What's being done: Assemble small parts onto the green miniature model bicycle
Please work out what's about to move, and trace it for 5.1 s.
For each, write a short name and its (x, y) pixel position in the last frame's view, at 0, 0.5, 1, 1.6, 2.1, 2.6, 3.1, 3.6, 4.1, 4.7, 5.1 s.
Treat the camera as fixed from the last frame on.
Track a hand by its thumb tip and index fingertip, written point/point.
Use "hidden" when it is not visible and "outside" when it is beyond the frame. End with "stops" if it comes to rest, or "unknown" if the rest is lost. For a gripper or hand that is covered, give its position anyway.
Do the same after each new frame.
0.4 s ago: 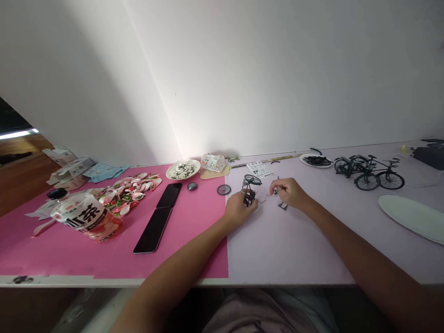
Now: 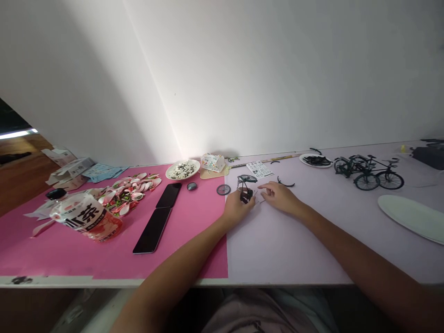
left hand: (254, 198)/(250, 193) (254, 196)/(251, 192) (246, 191)/(243, 188) (249, 193)/(245, 190) (247, 191)/(243, 189) (249, 192)/(245, 189) (252, 195)/(248, 191) (259, 197)/(257, 196) (257, 194)/(255, 194) (252, 192)/(249, 189) (255, 195)/(250, 190)
right hand: (263, 193)/(258, 188) (257, 192)/(254, 193) (256, 192)/(254, 192) (257, 193)/(256, 196) (263, 196)/(263, 201) (259, 195)/(260, 198) (260, 195)/(261, 199) (259, 186)/(260, 189) (258, 187)/(258, 191) (261, 195)/(261, 199) (256, 189)/(254, 191)

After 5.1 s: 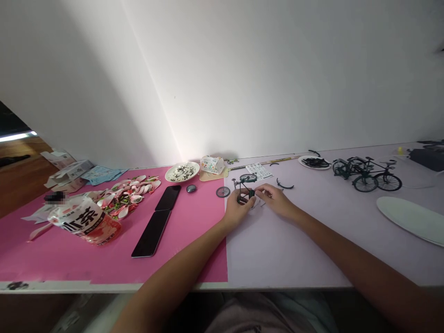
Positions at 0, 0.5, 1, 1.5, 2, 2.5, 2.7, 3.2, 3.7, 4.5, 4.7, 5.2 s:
green miniature bicycle frame: (245, 188) (246, 187) (247, 184) (251, 184) (244, 186) (236, 182) (230, 180) (231, 180) (248, 187) (252, 188) stops
small dark screwdriver: hidden hidden hidden hidden hidden (283, 180) (282, 187) (281, 191) hidden hidden hidden hidden
left hand: (255, 197)/(250, 192) (257, 199)/(251, 192) (257, 197)/(249, 190) (261, 200)/(253, 187) (253, 193)/(249, 189) (240, 187)/(237, 185) (234, 184)/(231, 181) (234, 184)/(232, 182) (248, 194)/(249, 190) (252, 199)/(253, 195) stops
right hand: (256, 191)/(254, 193) (254, 193)/(252, 193) (256, 189)/(258, 190) (259, 189)/(259, 190) (253, 199)/(249, 196) (275, 180)/(275, 184) (278, 189)/(276, 190) (276, 195)/(275, 197) (259, 197)/(258, 194) (257, 198)/(256, 199) stops

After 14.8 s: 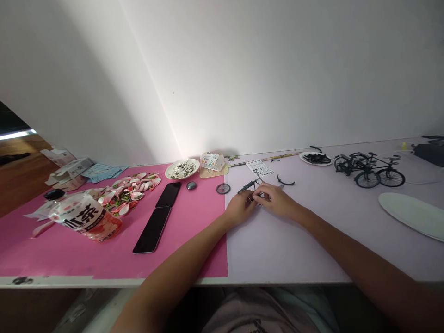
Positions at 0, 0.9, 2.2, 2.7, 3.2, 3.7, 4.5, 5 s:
small dark screwdriver: hidden (268, 187) (272, 187) (277, 190) (267, 190) (268, 191) (268, 190) (266, 194)
right hand: (255, 197)/(255, 200) (262, 186)/(262, 190) (270, 185)/(258, 180) (269, 182)/(262, 189) (257, 188)/(266, 200) (260, 186)/(262, 198) (259, 186)/(262, 198) (256, 191)/(260, 201)

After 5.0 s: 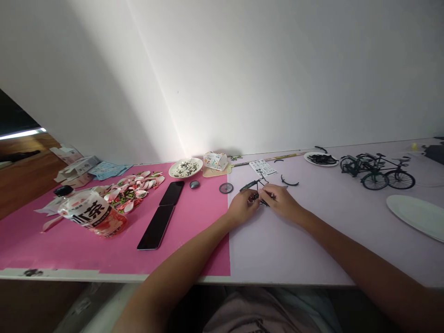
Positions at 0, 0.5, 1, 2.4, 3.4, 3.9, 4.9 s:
right hand: (259, 191)/(263, 202) (259, 193)/(262, 202) (258, 195)/(263, 204) (258, 196)/(263, 205) (257, 202)/(260, 208) stops

